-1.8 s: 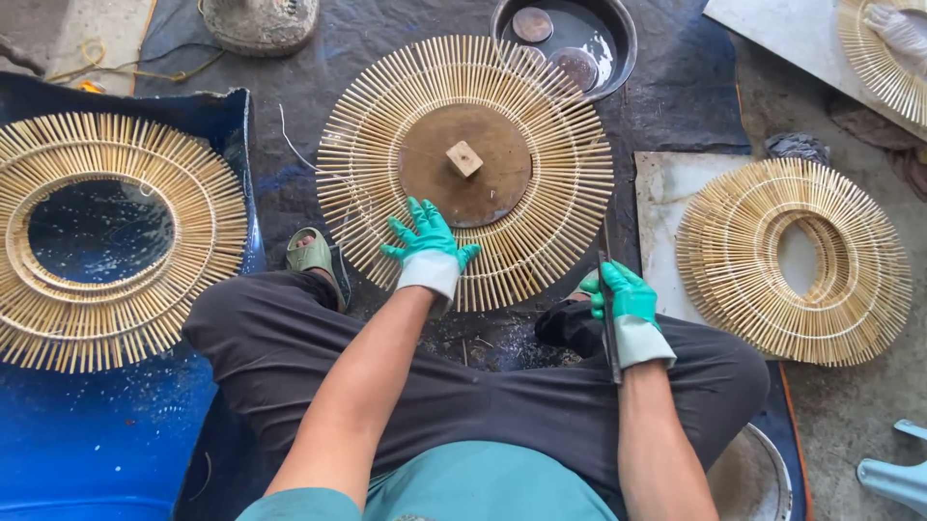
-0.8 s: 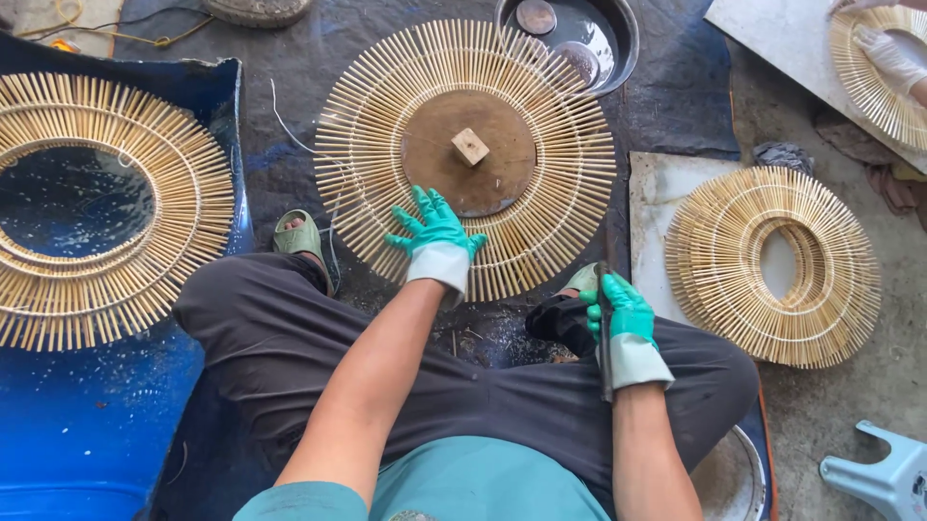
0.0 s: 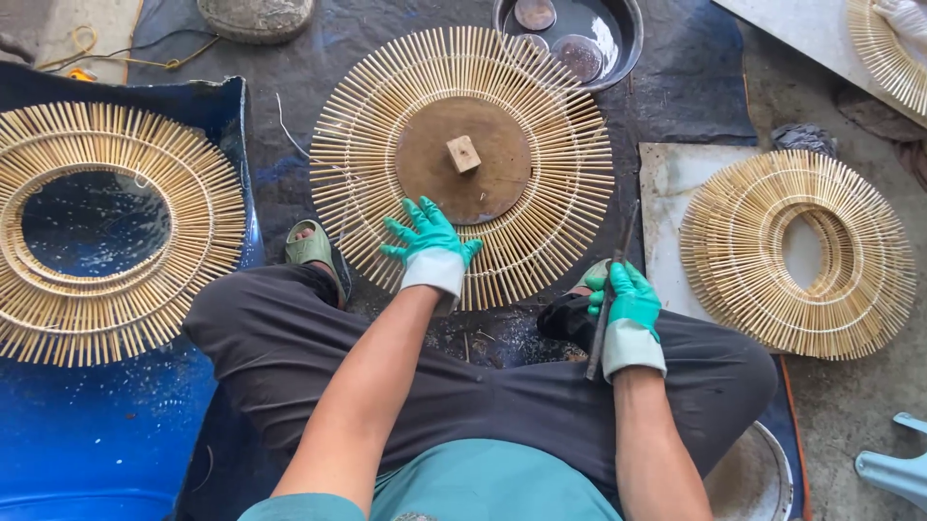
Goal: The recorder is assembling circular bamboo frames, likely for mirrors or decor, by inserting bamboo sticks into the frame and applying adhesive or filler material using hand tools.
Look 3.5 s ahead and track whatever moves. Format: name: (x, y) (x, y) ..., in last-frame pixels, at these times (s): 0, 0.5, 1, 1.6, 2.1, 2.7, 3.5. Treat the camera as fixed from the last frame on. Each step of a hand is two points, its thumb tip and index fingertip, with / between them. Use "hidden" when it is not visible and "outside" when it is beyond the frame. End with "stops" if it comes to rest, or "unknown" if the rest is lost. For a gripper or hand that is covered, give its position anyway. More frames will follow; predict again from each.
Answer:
long flat metal blade tool: (610, 292) (617, 294) (615, 294) (622, 287) (623, 292) (670, 214) (574, 113)
round wooden turntable with center block: (463, 159) (468, 159) (478, 166) (495, 167) (485, 161) (444, 163) (444, 163)
left hand: (482, 244)/(421, 196) (478, 247)/(419, 192) (484, 246)/(428, 201) (448, 247)/(423, 205) (452, 249)/(431, 217) (394, 228)/(342, 214) (369, 232)/(372, 225)
right hand: (612, 265)/(607, 257) (619, 261)/(614, 254) (617, 265)/(610, 259) (624, 262)/(621, 252) (623, 258)/(618, 250) (645, 216)/(647, 198) (521, 140)/(530, 122)

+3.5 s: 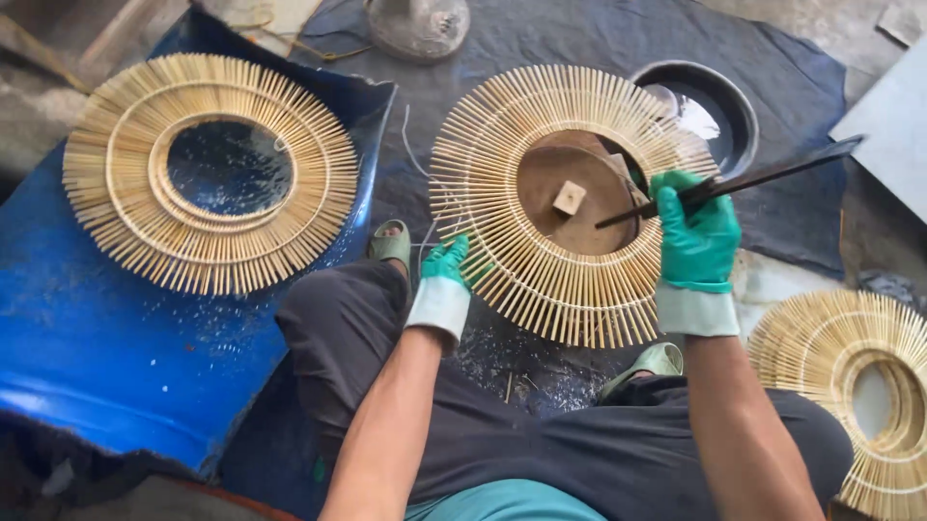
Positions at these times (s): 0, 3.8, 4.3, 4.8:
round bamboo spoke frame: (577, 200) hidden (885, 409) (885, 409)
round bamboo spoke frame: (225, 169) (216, 167) (349, 139) (600, 242)
long flat metal blade tool: (731, 185) hidden (783, 244) (737, 330)
left hand: (466, 238)/(469, 232) (278, 204)/(261, 199) (385, 168)/(372, 128) (632, 333)/(625, 279)

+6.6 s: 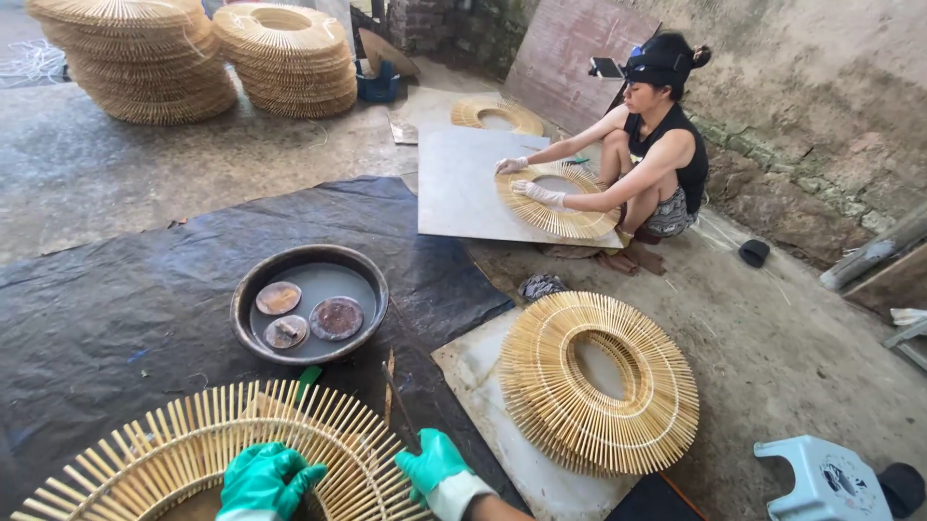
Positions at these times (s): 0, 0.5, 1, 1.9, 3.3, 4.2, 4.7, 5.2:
round bamboo spoke frame: (239, 485) (269, 499) (256, 492) (237, 496) (242, 481) (254, 457) (265, 472) (268, 478)
long flat metal blade tool: (401, 420) (445, 386) (429, 385) (463, 409) outside outside outside outside
round wooden turntable with center block: (216, 520) (216, 520) (216, 520) (229, 500) (238, 481) (250, 460) (260, 477) (263, 482)
left hand: (316, 476)/(299, 469) outside outside outside/(191, 498) (284, 515)/(206, 457) outside/(228, 460) (302, 519)/(235, 460) outside/(235, 457)
right hand: (399, 458)/(418, 434) (414, 393)/(426, 394) (402, 382)/(412, 383) (436, 379)/(436, 384) (448, 511)/(442, 495) outside/(452, 515) (447, 500)/(447, 482) (414, 506)/(409, 497)

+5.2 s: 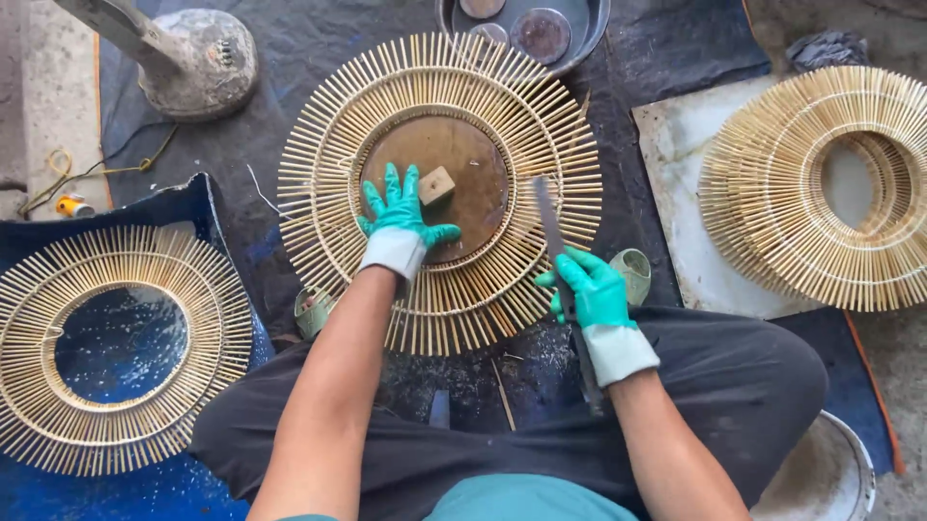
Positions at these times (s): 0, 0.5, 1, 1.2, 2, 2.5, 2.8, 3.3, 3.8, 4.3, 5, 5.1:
round bamboo spoke frame: (436, 188) (435, 192) (433, 188) (434, 187) (435, 199) (432, 200) (435, 204) (430, 200) (423, 209) (423, 207) (416, 195) (412, 200)
long flat metal blade tool: (568, 294) (572, 299) (607, 317) (602, 323) (603, 320) (584, 293) (556, 292) (604, 304) (596, 319) (600, 338) stops
round wooden turntable with center block: (435, 188) (435, 189) (433, 188) (434, 187) (434, 197) (431, 198) (433, 202) (429, 200) (423, 209) (423, 207) (416, 195) (412, 201)
left hand: (459, 234)/(410, 161) (456, 236)/(412, 162) (448, 242)/(414, 163) (455, 240)/(411, 163) (449, 241)/(408, 177) (457, 233)/(406, 174) (457, 242)/(411, 179) (447, 246)/(412, 175) (447, 246)/(408, 180) (447, 245)/(407, 179) (428, 243)/(388, 177) (430, 239)/(385, 175)
right hand: (562, 255)/(556, 246) (570, 259)/(567, 247) (601, 280)/(592, 274) (597, 285)/(589, 278) (601, 285)/(591, 282) (582, 263)/(575, 252) (546, 263)/(539, 257) (596, 275)/(586, 270) (592, 279)/(583, 270) (592, 298)/(581, 295) (591, 300)/(581, 292) (592, 296)/(583, 287)

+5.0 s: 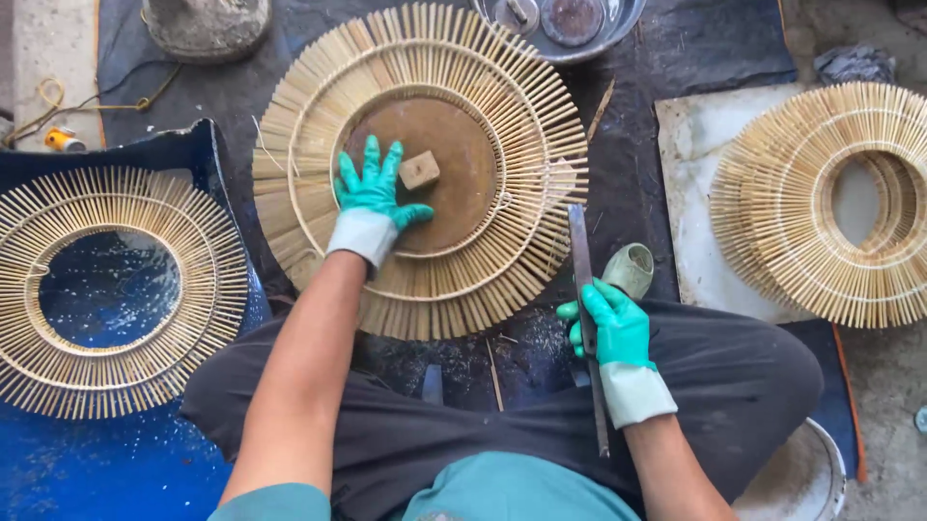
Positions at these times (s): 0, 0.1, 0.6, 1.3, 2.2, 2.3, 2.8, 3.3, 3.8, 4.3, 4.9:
round bamboo spoke frame: (420, 172) (416, 177) (418, 168) (418, 163) (423, 174) (423, 161) (435, 163) (438, 168) (438, 170) (441, 175) (435, 180)
long flat metal blade tool: (589, 327) (590, 331) (633, 282) (591, 335) (619, 348) (620, 327) (712, 337) (621, 337) (637, 308) (592, 343) (699, 311)
round wooden turntable with center block: (420, 172) (416, 179) (418, 170) (428, 161) (428, 172) (424, 158) (439, 162) (444, 167) (442, 170) (438, 175) (436, 182)
left hand: (429, 222)/(393, 152) (430, 219)/(391, 149) (439, 216)/(389, 146) (429, 216)/(400, 135) (436, 221)/(403, 146) (442, 222)/(403, 147) (484, 229)/(436, 173) (491, 237)/(476, 196) (466, 242)/(432, 196) (459, 225)/(403, 160) (453, 224)/(400, 159)
right hand: (587, 294)/(578, 285) (588, 290)/(581, 280) (634, 263)/(629, 245) (518, 300)/(516, 276) (545, 301)/(546, 277) (553, 297)/(554, 275) (637, 285)/(613, 271) (542, 286)/(533, 275) (596, 282)/(573, 279) (592, 294)/(571, 278) (595, 272)/(586, 253)

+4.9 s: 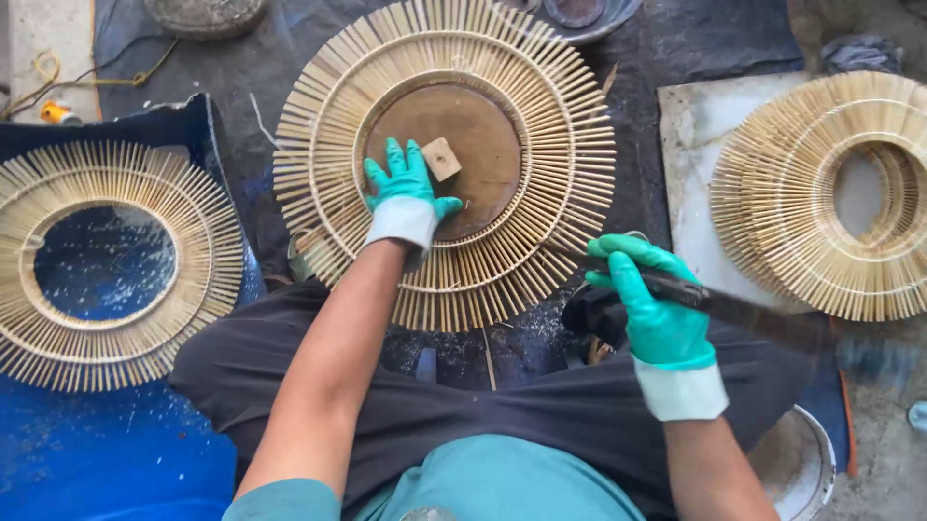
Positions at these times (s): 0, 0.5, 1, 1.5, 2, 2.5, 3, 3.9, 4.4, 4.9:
round bamboo spoke frame: (443, 159) (446, 170) (440, 169) (434, 162) (434, 159) (427, 124) (482, 120) hidden hidden (506, 93)
long flat metal blade tool: (717, 304) (665, 324) (665, 316) (649, 260) (608, 298) outside (770, 432) (668, 326) (638, 323) (618, 321)
round wooden turntable with center block: (442, 161) (442, 168) (434, 165) (427, 160) (425, 157) (393, 116) (426, 105) (453, 92) stops
left hand: (461, 205)/(408, 136) (453, 214)/(418, 136) (459, 218)/(414, 144) (447, 219)/(404, 144) (451, 213)/(399, 142) (442, 196)/(400, 149) (487, 220)/(449, 170) unknown
right hand: (611, 261)/(602, 240) (582, 281)/(577, 264) (590, 273)/(588, 256) (621, 251)/(615, 231) (609, 257)/(580, 243) outside (760, 409)/(748, 411) (653, 323)/(651, 331) (626, 327)/(625, 339) (617, 331)/(617, 341)

